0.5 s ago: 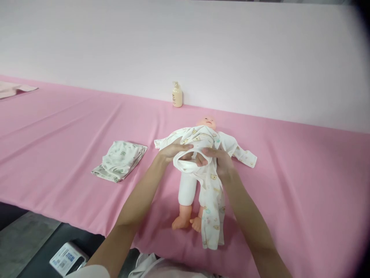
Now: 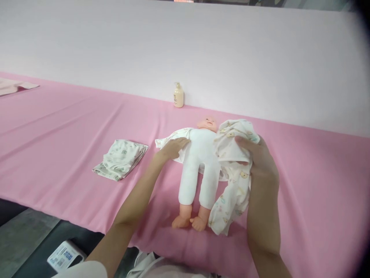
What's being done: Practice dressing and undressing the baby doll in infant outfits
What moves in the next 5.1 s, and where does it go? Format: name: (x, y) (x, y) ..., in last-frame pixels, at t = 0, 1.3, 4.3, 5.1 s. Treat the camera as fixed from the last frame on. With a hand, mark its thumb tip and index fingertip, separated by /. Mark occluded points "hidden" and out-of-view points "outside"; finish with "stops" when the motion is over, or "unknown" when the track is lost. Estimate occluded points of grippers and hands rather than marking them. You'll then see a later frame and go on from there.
white patterned baby pants: (234, 164) (240, 177) (208, 171) (213, 208)
baby doll in white shirt: (202, 151) (208, 148) (207, 149) (211, 158)
left hand: (179, 151)/(190, 141) (210, 157)/(207, 153) (196, 161)/(197, 159) (212, 181)/(210, 182)
right hand: (234, 138)/(235, 137) (241, 186)/(251, 183) (232, 181)/(234, 180) (224, 193)/(230, 194)

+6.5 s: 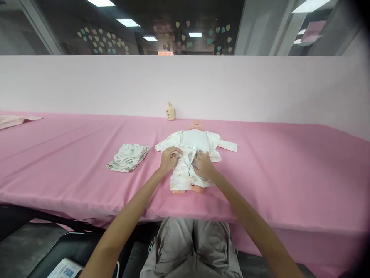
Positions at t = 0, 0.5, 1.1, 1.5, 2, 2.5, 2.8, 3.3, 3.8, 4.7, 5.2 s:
white patterned baby pants: (186, 170) (188, 176) (189, 174) (195, 170) (195, 171) (195, 171) (194, 173) (193, 175) (195, 176) (209, 186) (206, 185)
left hand: (175, 157)/(183, 155) (193, 154)/(194, 156) (189, 157)/(184, 155) (194, 167)/(194, 162) (192, 151)/(190, 157) (197, 158)/(199, 153) (196, 159)/(197, 156) (195, 167)/(200, 158) (195, 162)/(198, 160) unknown
right hand: (193, 166)/(191, 160) (192, 166)/(195, 162) (188, 165)/(192, 164) (196, 158)/(201, 157) (197, 159)/(198, 158) (199, 156)/(201, 157) (198, 156)/(199, 156) (199, 155)/(198, 154) (199, 158)/(197, 156) stops

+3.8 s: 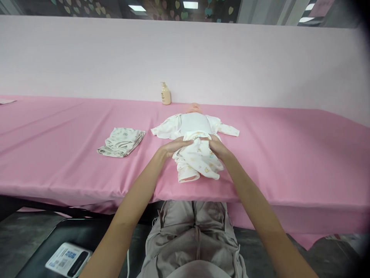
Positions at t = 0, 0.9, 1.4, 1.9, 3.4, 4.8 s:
white patterned baby pants: (195, 158) (210, 168) (207, 168) (199, 161) (192, 157) (189, 156)

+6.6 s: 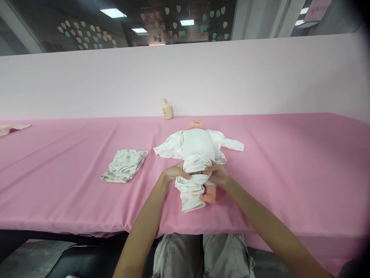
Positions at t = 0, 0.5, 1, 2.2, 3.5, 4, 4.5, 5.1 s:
white patterned baby pants: (193, 181) (193, 181) (193, 182) (194, 178) (198, 187) (190, 174) (190, 173) (197, 177)
left hand: (190, 181)/(201, 167) (192, 177)/(202, 165) (192, 176)/(202, 166) (196, 167)/(199, 154) (198, 168)/(203, 165) (186, 156)/(187, 150) (182, 158)/(180, 157) (191, 172)/(196, 161)
right hand: (205, 171)/(203, 165) (207, 169)/(205, 165) (207, 168)/(201, 163) (207, 165)/(203, 158) (206, 159)/(204, 150) (204, 164)/(199, 158) (203, 164)/(196, 162) (199, 164)/(196, 159)

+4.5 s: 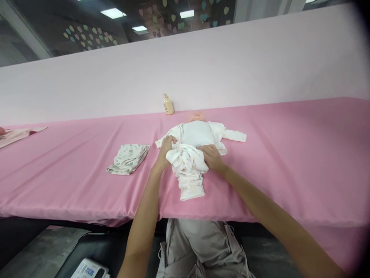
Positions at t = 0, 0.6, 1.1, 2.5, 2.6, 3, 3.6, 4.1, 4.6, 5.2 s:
white patterned baby pants: (188, 164) (196, 168) (198, 155) (201, 171) stops
left hand: (180, 150)/(178, 149) (189, 162)/(194, 151) (200, 168)/(209, 166) (199, 155)/(194, 149) (199, 157)/(196, 148) (195, 157)/(197, 148) (194, 159)/(196, 159) (188, 152)/(187, 158) (194, 148)/(193, 153) (191, 159)/(182, 161)

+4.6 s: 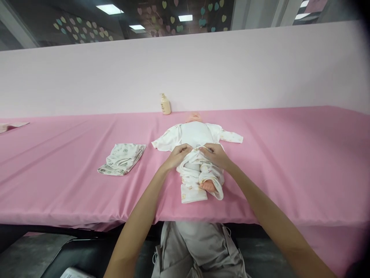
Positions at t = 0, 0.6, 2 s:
left hand: (193, 148)/(192, 153) (189, 159)/(181, 162) (184, 142)/(183, 146)
right hand: (200, 149)/(209, 155) (204, 146)/(214, 153) (206, 140)/(215, 147)

